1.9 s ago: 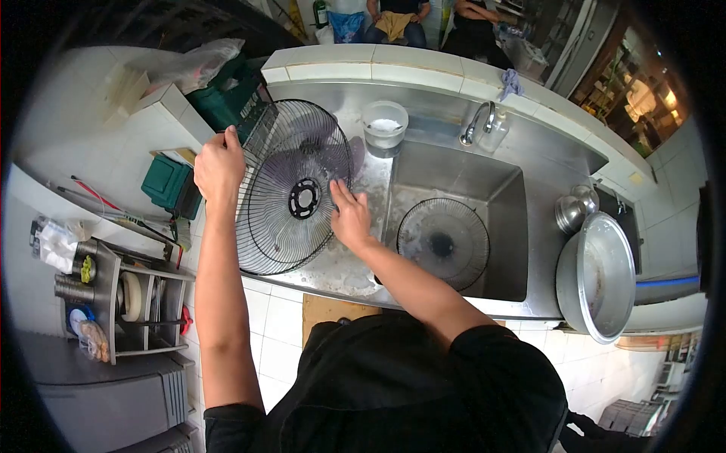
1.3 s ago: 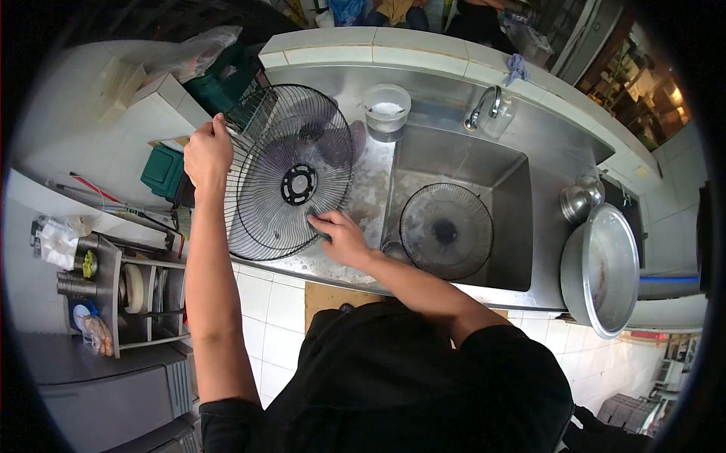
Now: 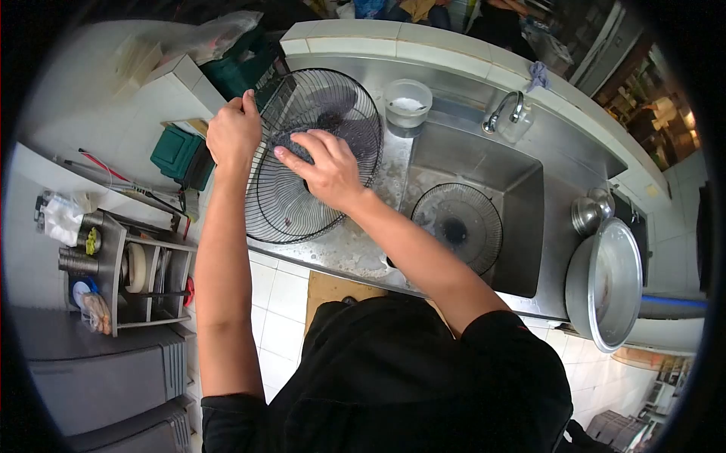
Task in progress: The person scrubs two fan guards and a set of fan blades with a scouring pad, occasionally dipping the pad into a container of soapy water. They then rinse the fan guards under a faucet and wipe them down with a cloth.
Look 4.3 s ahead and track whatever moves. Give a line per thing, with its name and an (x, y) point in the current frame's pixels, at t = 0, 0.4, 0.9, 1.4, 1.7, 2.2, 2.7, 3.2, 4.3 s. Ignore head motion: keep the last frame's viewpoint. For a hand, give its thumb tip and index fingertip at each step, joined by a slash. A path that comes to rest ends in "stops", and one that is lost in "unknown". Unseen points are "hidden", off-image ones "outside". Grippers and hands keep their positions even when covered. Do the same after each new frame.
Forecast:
black wire fan guard: (310, 156) (307, 159) (310, 160) (314, 159) (312, 162) (306, 172) (296, 181) (303, 170) (323, 170)
gray scouring pad: (292, 148) (352, 130) (330, 135) (310, 166) (339, 130) (399, 86) (375, 85) (350, 86) (275, 126)
left hand: (250, 90)/(245, 104) (245, 92)/(242, 107) (250, 91)/(245, 103) (251, 92)/(246, 106) (246, 96)/(242, 110) (222, 130)/(225, 150) (208, 167)/(216, 194) (218, 135)/(222, 167) (242, 111)/(258, 143)
right hand: (315, 155)/(289, 143) (348, 152)/(348, 120) (327, 156)/(325, 126) (319, 173)/(297, 157) (338, 144)/(342, 115) (400, 93)/(403, 80) (395, 109)/(393, 103) (348, 89)/(352, 73) (313, 116)/(264, 119)

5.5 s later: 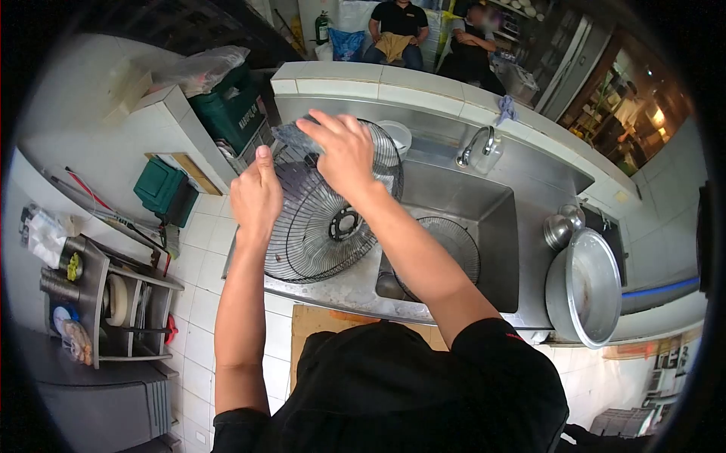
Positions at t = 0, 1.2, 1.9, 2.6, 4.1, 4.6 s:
black wire fan guard: (332, 206) (317, 197) (326, 241) (326, 248) (342, 253) (346, 256)
gray scouring pad: (295, 137) (418, 182) (350, 222) (298, 255) (310, 261) (331, 218)
left hand: (264, 143)/(269, 174) (267, 183)/(253, 210) (348, 304)/(335, 304) (284, 296)/(275, 294) (297, 294)/(298, 303) (311, 301)/(314, 302)
right hand: (331, 148)/(302, 120) (419, 191)/(414, 168) (384, 146)/(384, 144) (304, 261)/(290, 251) (318, 263)/(305, 258) (327, 229)/(320, 215)

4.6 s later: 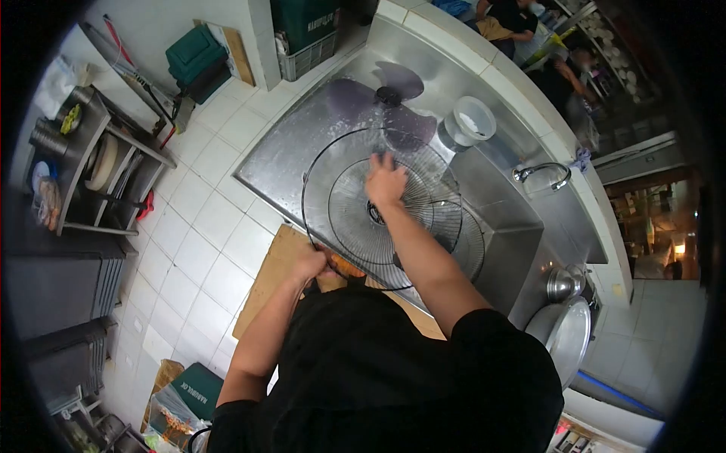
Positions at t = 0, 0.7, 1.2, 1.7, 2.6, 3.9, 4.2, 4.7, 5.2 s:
black wire fan guard: (382, 210) (391, 210) (384, 212) (371, 207) (371, 196) (376, 200) (377, 201) (386, 207) (384, 212)
gray scouring pad: (382, 163) (370, 154) (344, 165) (398, 137) (300, 187) (375, 169) (352, 180) (421, 171) (414, 181)
left hand: (325, 241)/(326, 243) (323, 236)/(316, 225) (323, 244)/(315, 233) (299, 221)/(296, 221) (274, 193)/(300, 184) (306, 210)/(302, 214) (308, 221)/(308, 222) (335, 245)/(330, 246) (311, 204)/(309, 208)
right hand: (373, 172)/(371, 154) (357, 152)/(371, 138) (346, 173)/(336, 159) (394, 147)/(387, 140) (296, 202)/(302, 184) (370, 175)/(371, 160) (345, 181)/(353, 168) (411, 172)/(417, 160) (405, 175)/(413, 181)

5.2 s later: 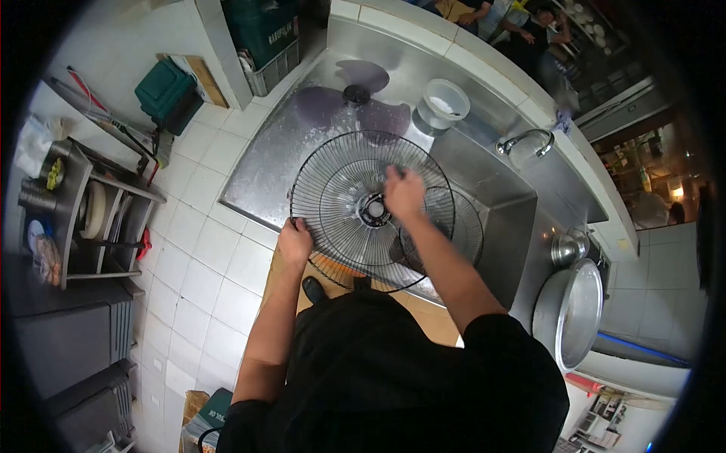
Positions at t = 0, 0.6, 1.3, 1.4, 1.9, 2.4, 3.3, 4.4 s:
black wire fan guard: (372, 211) (384, 218) (381, 211) (385, 215) (387, 226) (387, 223) (385, 214) (382, 210)
gray scouring pad: (396, 174) (410, 179) (348, 191) (401, 173) (405, 187) (385, 206) (360, 206) (369, 187)
left hand: (299, 215)/(298, 220) (328, 250)/(322, 256) (307, 217)/(305, 222) (311, 227)/(307, 232) (312, 215)/(308, 219) (316, 219)/(315, 223) (313, 217)/(309, 219) (311, 219)/(307, 220)
right hand: (386, 170)/(395, 174) (402, 186)/(405, 171) (347, 202)/(345, 188) (389, 181)/(391, 169) (393, 188)/(404, 182) (378, 209)/(389, 203) (368, 208)/(367, 194) (365, 197)/(361, 178)

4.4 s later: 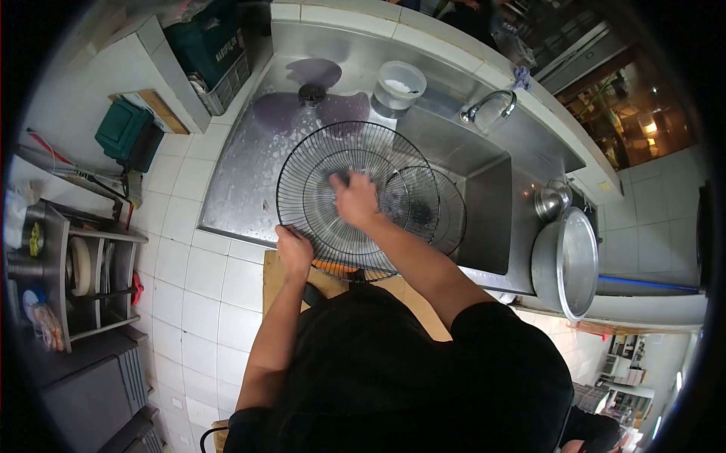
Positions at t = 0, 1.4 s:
gray scouring pad: (341, 181) (299, 175)
right hand: (340, 192)/(332, 174) (295, 184)/(293, 166)

